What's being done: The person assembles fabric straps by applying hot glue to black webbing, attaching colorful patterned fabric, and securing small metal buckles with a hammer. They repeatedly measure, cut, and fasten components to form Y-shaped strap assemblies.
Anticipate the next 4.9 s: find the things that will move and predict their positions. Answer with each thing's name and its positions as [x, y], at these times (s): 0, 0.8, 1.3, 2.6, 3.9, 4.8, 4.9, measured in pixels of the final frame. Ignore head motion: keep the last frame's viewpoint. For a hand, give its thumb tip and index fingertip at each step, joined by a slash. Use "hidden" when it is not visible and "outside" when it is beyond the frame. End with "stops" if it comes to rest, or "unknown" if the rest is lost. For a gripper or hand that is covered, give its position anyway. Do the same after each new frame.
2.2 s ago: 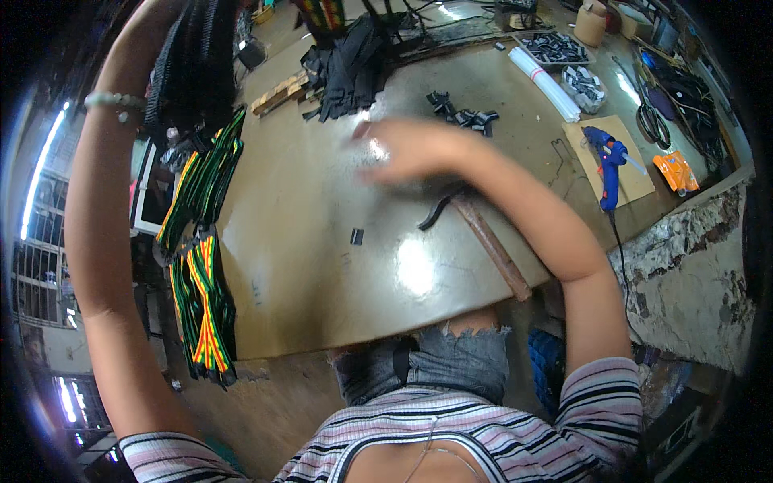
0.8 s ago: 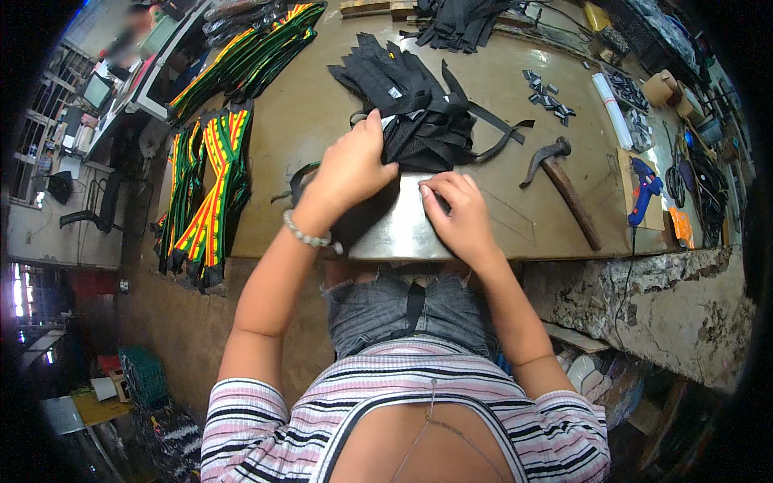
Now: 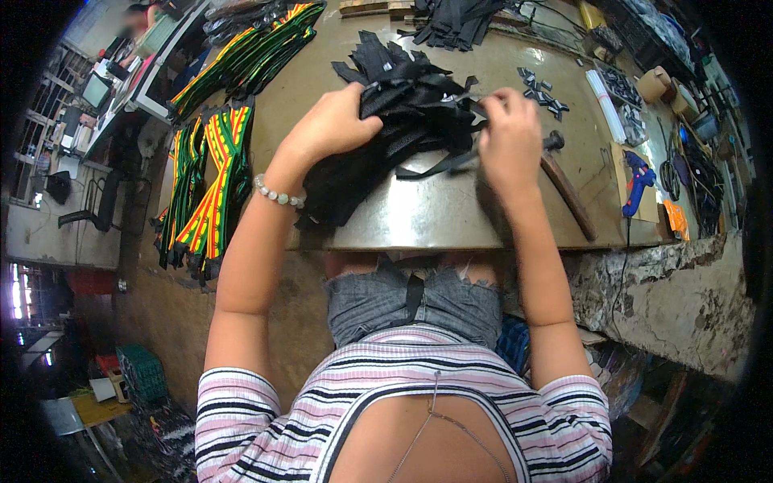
bundle of black strap assemblies: [393, 121] [408, 122] [409, 129] stops
wooden drawer: hidden hidden hidden [285, 290] [293, 267] hidden hidden
yellow-green tying string: hidden hidden hidden [288, 303] [481, 292] [455, 270] [422, 252]
left hand: [373, 122]/[358, 99] [420, 181]/[376, 128] [417, 174]/[379, 133] [299, 328]/[296, 321] [296, 280]/[295, 277] [411, 286]/[394, 275] [402, 256]/[398, 237]
right hand: [491, 122]/[485, 104] [447, 158]/[454, 158] [428, 136]/[439, 157] [357, 305]/[344, 291] [558, 322]/[567, 317] [477, 276]/[484, 227] [427, 290]/[423, 237]

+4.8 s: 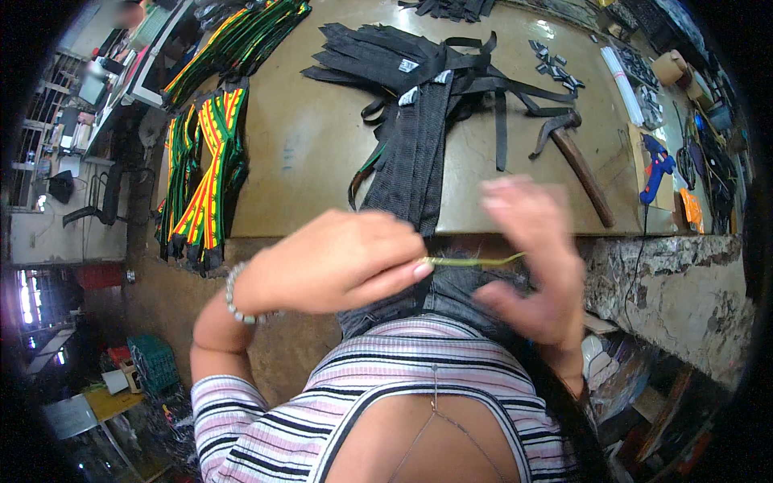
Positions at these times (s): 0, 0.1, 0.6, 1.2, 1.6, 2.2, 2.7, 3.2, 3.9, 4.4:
bundle of black strap assemblies: [413, 109] [413, 109] [420, 100] [410, 103] [408, 100] [395, 104] [472, 16] outside [376, 96] [386, 113]
yellow-green tying string: [465, 261] [429, 241] [458, 164] [450, 172] [445, 172] [440, 173] [450, 105] outside [368, 103] [386, 123]
left hand: [416, 280]/[398, 266] [407, 246]/[402, 225] [415, 120]/[463, 136] [380, 140]/[414, 141] [385, 139]/[399, 138] [360, 145]/[387, 140] [437, 29]/outside outside [434, 105]/[416, 60] [403, 77]/[399, 60]
right hand: [490, 269]/[499, 214] [434, 284]/[430, 224] [514, 217]/[506, 218] [502, 216]/[500, 217] [498, 215]/[497, 215] [491, 211]/[491, 212] [548, 66]/[539, 75] [515, 162]/[508, 131] [389, 128]/[400, 135] [422, 106]/[428, 100]

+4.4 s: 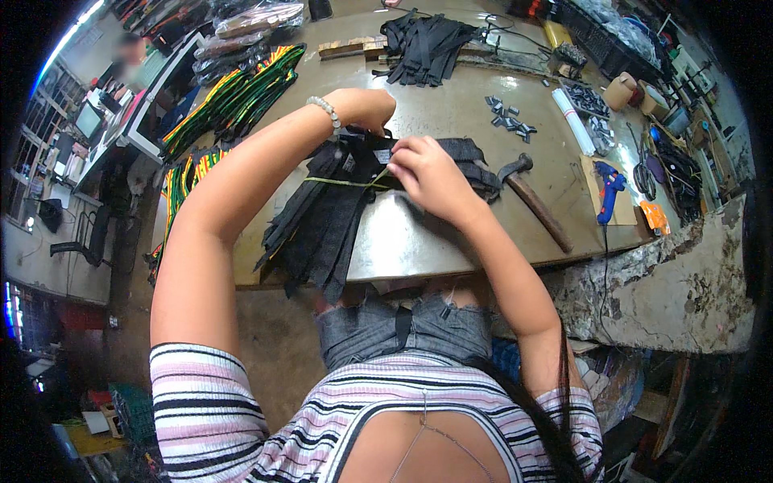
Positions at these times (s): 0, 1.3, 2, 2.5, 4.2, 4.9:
bundle of black strap assemblies: [362, 175] [367, 164] [359, 186] [366, 178] [362, 179] [355, 192]
yellow-green tying string: [362, 184] [374, 164] [367, 172] [379, 155] [369, 180] [368, 191]
left hand: [377, 142]/[373, 126] [369, 149]/[361, 143] [378, 161]/[374, 156] [374, 163]/[369, 156] [363, 185]/[358, 185] [344, 185]/[347, 196]
right hand: [392, 168]/[397, 162] [489, 243]/[486, 235] [369, 196]/[390, 147] [382, 152]/[378, 153] [402, 150]/[409, 154] [429, 123]/[433, 139]

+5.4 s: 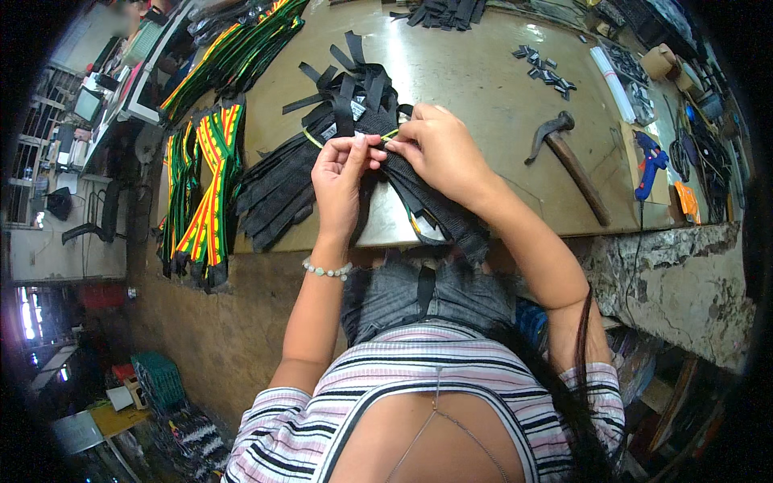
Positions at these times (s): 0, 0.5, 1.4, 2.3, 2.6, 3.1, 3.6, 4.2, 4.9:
yellow-green tying string: [380, 138] [377, 144] [374, 148] [383, 136] [381, 136] [377, 145] [378, 157] [374, 145] hidden
left hand: [360, 139]/[365, 139] [367, 154]/[364, 142] [367, 145]/[374, 153] [383, 153]/[380, 143] [379, 151]/[378, 136] [373, 158]/[382, 152] [372, 165]/[367, 162] [367, 208]/[348, 193] [378, 242]/[379, 236]
right hand: [394, 148]/[402, 137] [398, 143]/[404, 137] [387, 155]/[383, 155] [389, 118]/[387, 126] [382, 119]/[383, 129] [394, 158]/[385, 147] [415, 152]/[405, 143] [389, 170]/[399, 118] unknown

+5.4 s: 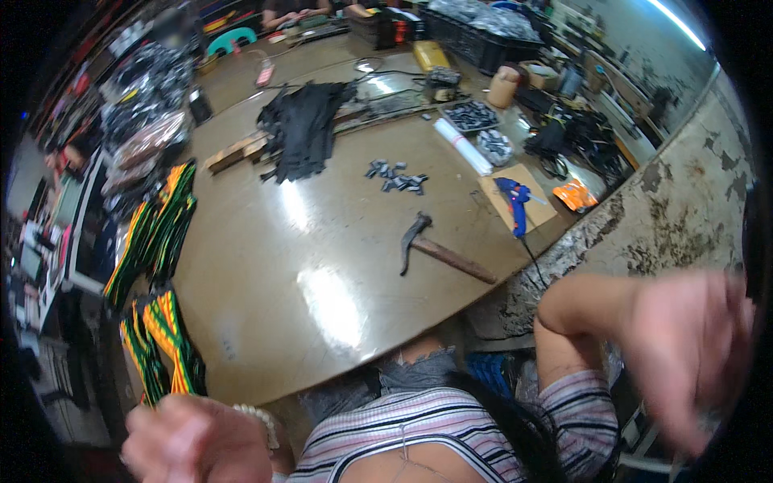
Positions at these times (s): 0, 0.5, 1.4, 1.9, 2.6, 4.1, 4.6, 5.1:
wooden-handled hammer: [443, 252] [443, 252] [443, 252] [443, 252] [443, 252] [443, 252] [429, 248] [420, 246]
single black webbing strip: hidden hidden hidden hidden hidden hidden [292, 144] [301, 174]
right hand: [718, 322]/[729, 268] outside outside outside unknown

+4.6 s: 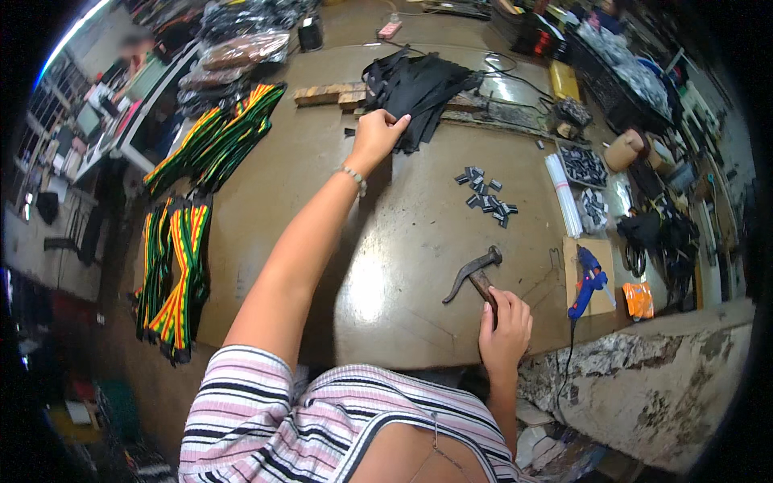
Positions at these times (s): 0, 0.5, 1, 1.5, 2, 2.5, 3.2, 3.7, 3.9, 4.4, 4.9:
wooden-handled hammer: [486, 287] [492, 291] [512, 293] stops
single black webbing strip: [393, 109] [391, 146] [377, 267] [357, 261] [358, 261] [357, 263] [357, 263] [349, 265] stops
blue hot glue gun: [589, 278] [589, 278] [589, 278] [589, 278] [607, 277] [408, 284] [390, 255] [624, 273] [617, 286] [590, 300] [590, 300]
stack of yellow, red and green patterned straps: [185, 275] [185, 275] [185, 275] [185, 275] [185, 275] [185, 275] [185, 275] [185, 275] [192, 274] [190, 277] [230, 292]
left hand: [405, 118]/[389, 124] [378, 165]/[378, 173] [350, 355]/[341, 351] [348, 356]/[348, 346] [350, 371]/[348, 356] [350, 368]/[346, 354] [350, 368]/[347, 354] [224, 302]/[230, 284] [189, 268]/[195, 250] [189, 264]/[184, 244] [222, 286]/[193, 278]
right hand: [487, 310]/[494, 292] [477, 296]/[482, 285] [369, 207]/[366, 203] [356, 174]/[373, 160] [599, 277]/[616, 284] [396, 300]/[415, 272] [385, 270]/[400, 250] [616, 272]/[617, 282] [608, 292]/[616, 305] [547, 284]/[560, 269] [520, 288]/[533, 268]

